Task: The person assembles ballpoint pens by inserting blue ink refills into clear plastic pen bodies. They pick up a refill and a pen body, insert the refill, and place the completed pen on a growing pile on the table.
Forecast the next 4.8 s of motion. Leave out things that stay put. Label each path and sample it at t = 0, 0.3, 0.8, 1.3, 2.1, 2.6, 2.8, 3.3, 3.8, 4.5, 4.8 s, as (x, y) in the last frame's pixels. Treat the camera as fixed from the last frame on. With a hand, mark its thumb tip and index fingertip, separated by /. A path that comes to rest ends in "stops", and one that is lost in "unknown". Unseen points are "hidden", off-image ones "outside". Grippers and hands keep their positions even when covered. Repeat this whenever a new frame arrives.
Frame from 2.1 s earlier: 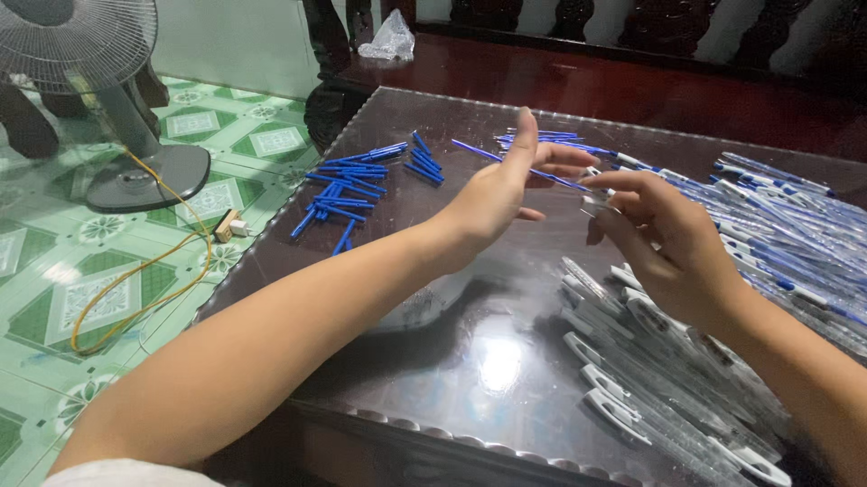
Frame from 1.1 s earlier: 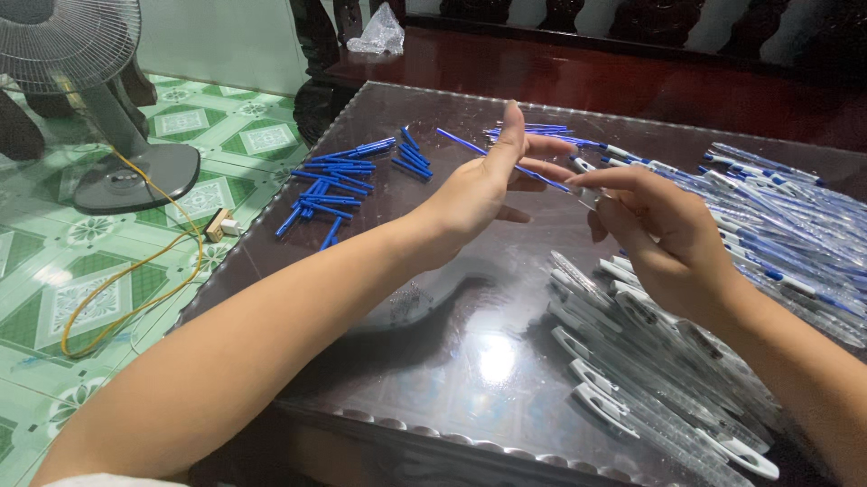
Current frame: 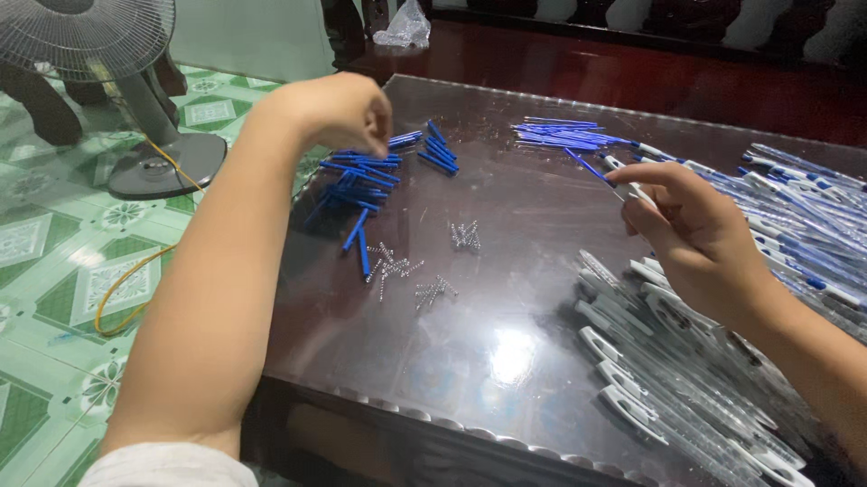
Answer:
clear pen body with white clip: (658, 216) (648, 220) (652, 228) (662, 227) (667, 221) (650, 220) (646, 231) (647, 239) (781, 166) hidden hidden
thin blue ink refill: (599, 174) (586, 184) (579, 196) (579, 189) (595, 181) hidden hidden hidden hidden hidden hidden
short blue pen plunger tube: (355, 229) (349, 233) (434, 189) (538, 133) (545, 124) (588, 192) (585, 203) (665, 164) (721, 136) hidden hidden
left hand: (381, 158)/(378, 151) (368, 224)/(340, 210) (434, 186)/(427, 185) (545, 118)/(552, 107) (539, 115)/(542, 98) (579, 194)/(575, 198) (576, 209)/(571, 213) (573, 223)/(554, 225) (543, 175)/(503, 153) (419, 150)/(395, 144) (405, 149)/(392, 142)
right hand: (634, 205)/(610, 184) (619, 214)/(596, 189) (617, 221)/(592, 199) (623, 217)/(598, 195) (631, 207)/(609, 185) (615, 221)/(610, 185) (603, 231)/(599, 211) (604, 245)/(588, 219) (731, 167)/(737, 149) (662, 255)/(655, 232) (650, 268)/(650, 263)

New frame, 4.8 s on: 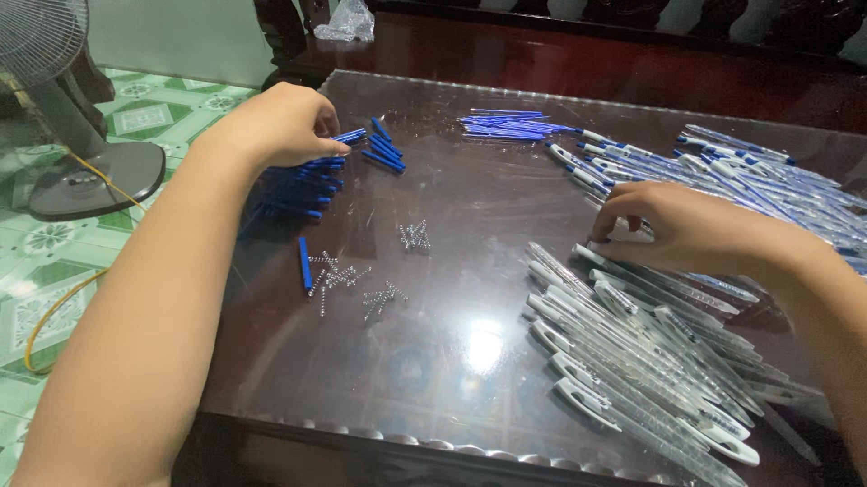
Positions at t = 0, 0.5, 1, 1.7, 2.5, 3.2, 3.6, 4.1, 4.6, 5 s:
clear pen body with white clip: (667, 276) (639, 240) (624, 223) (616, 220) (609, 212) (716, 122) (699, 128) (647, 189) (662, 188) (652, 169)
small metal spring: hidden (408, 235) (412, 229) (428, 199) (558, 193) hidden hidden hidden hidden hidden
thin blue ink refill: hidden hidden hidden hidden hidden hidden hidden (625, 41) (598, 67) (593, 96)
left hand: (345, 150)/(332, 143) (395, 243)/(411, 218) (399, 230)/(392, 224) (420, 194)/(428, 207) (560, 198)/(554, 197) (478, 140)/(480, 150) (475, 133)/(479, 137) (658, 102)/(656, 90) (638, 113)/(629, 105) (617, 41)/(639, 132)
right hand: (595, 255)/(596, 249) (594, 230)/(590, 228) (603, 193)/(587, 201) (596, 199)/(573, 200) (573, 205)/(559, 188) (717, 91)/(699, 94) (691, 106)/(676, 103) (634, 153)/(605, 162) (641, 146)/(611, 148) (639, 148)/(634, 123)

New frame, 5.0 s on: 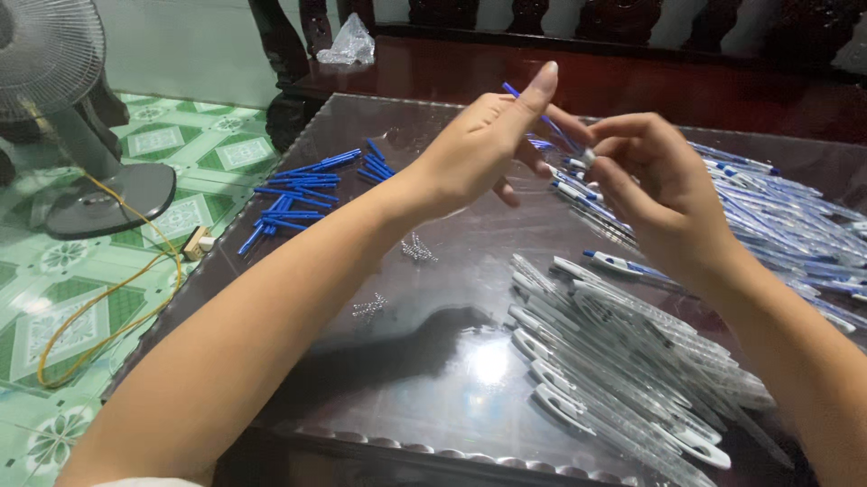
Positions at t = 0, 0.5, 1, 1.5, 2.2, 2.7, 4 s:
clear pen body with white clip: (610, 183) (598, 189) (600, 196) (603, 198) (608, 196) (611, 193) (601, 201)
thin blue ink refill: (543, 118) (569, 152) (557, 167) (551, 171) (553, 171) (555, 168) hidden
short blue pen plunger tube: hidden hidden (383, 160) (414, 161) (512, 166) (514, 167) (554, 188)
left hand: (555, 70)/(592, 149) (563, 182)/(555, 154) (352, 170)/(354, 171) (399, 170)/(391, 171) (487, 176)/(504, 177) (488, 178)/(504, 179) (554, 194)/(540, 195)
right hand: (595, 164)/(589, 140) (585, 175)/(570, 154) (575, 185)/(554, 166) (573, 192)/(549, 173) (576, 187)/(551, 167) (581, 184)/(557, 165) (564, 202)/(562, 183)

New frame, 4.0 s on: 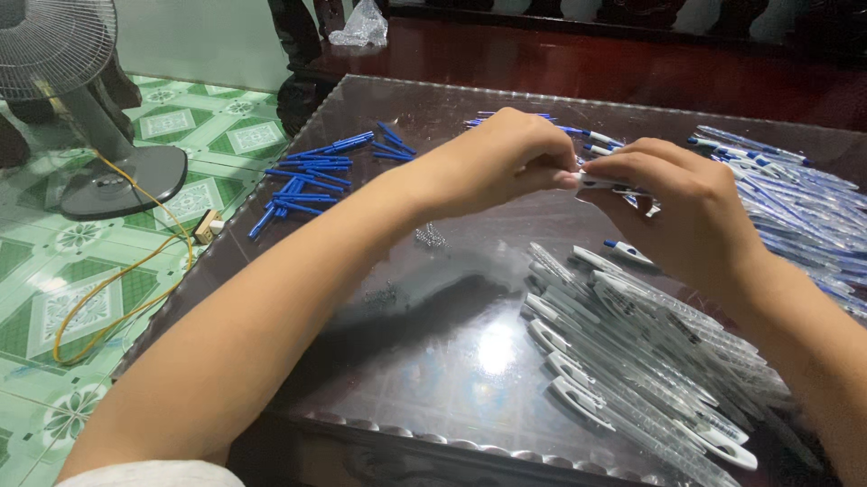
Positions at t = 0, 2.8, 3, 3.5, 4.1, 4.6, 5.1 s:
clear pen body with white clip: (639, 281) (634, 282) (636, 279) (727, 260) (752, 257) (757, 189) (760, 201)
right hand: (589, 192)/(588, 171) (588, 273)/(592, 265) (593, 273)/(597, 254) (677, 243)/(685, 238) (713, 245)/(722, 244) (705, 185)/(704, 174) (700, 188)/(697, 185)

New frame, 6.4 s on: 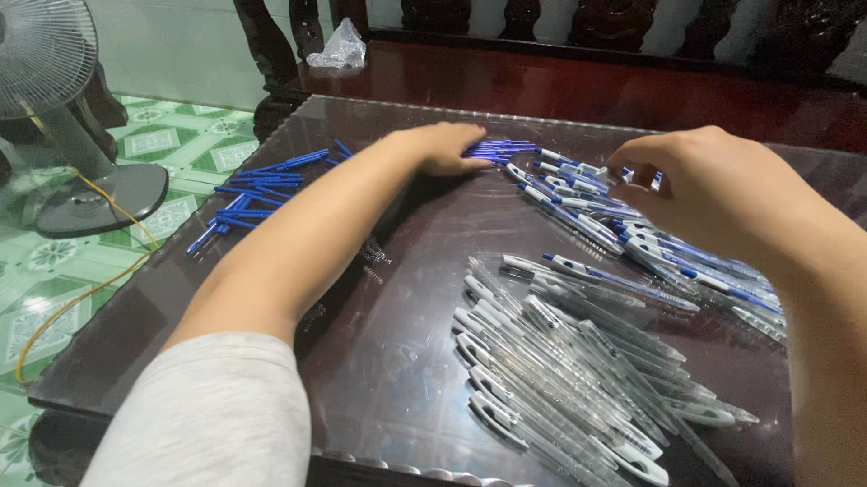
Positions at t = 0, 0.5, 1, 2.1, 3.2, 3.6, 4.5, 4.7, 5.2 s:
clear pen body with white clip: (653, 198) (635, 211) (576, 236) (500, 264) (521, 215) hidden hidden hidden hidden
bunch of thin blue ink refills: (488, 150) (470, 166) (456, 190) (351, 208) stops
clear pen body with white clip: hidden hidden hidden hidden hidden hidden hidden (491, 360) (514, 324)
left hand: (489, 161)/(482, 134) (450, 173)/(455, 167) (453, 199)/(456, 171) (340, 232)/(343, 231) (409, 222)/(407, 197) (404, 203)/(413, 205) (382, 205)/(404, 200) (369, 198)/(395, 197) (383, 195)/(392, 197)
right hand: (618, 191)/(613, 181) (599, 206)/(596, 200) (554, 226)/(533, 214) (472, 265)/(456, 244) (507, 207)/(499, 204) (387, 363)/(348, 310) (411, 368)/(390, 302) outside/(460, 383) (504, 419)/(497, 352)

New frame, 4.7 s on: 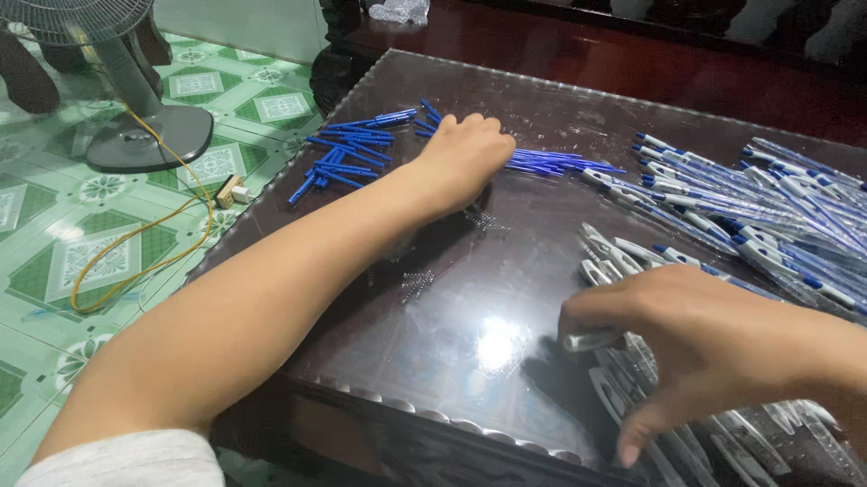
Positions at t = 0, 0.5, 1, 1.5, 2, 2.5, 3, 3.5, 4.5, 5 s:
clear pen body with white clip: (634, 341) (650, 307) (656, 225) (655, 213) (654, 206) (677, 200) (658, 205) (651, 205) (658, 206) (660, 202)
thin blue ink refill: hidden (554, 113) (561, 118) (566, 114) (566, 121) (603, 152) (591, 167) (587, 169) (585, 173) (588, 166)
short blue pen plunger tube: (354, 239) (354, 239) (354, 239) (354, 239) (354, 239) (354, 239) (354, 239) (360, 225) (530, 154) (536, 151)
left hand: (465, 162)/(492, 163) (511, 157)/(519, 161) (584, 159)/(572, 140) (598, 153)/(583, 132) (588, 78)/(610, 153) (572, 98)/(569, 102) (328, 205)/(347, 203) (328, 221)/(340, 216) (496, 160)/(515, 152) (503, 160)/(521, 151)
right hand: (611, 471)/(590, 360) (633, 400)/(626, 333) (606, 229)/(579, 234) (611, 210)/(583, 202) (627, 193)/(594, 180) (636, 195)/(609, 159) (625, 202)/(602, 170) stops

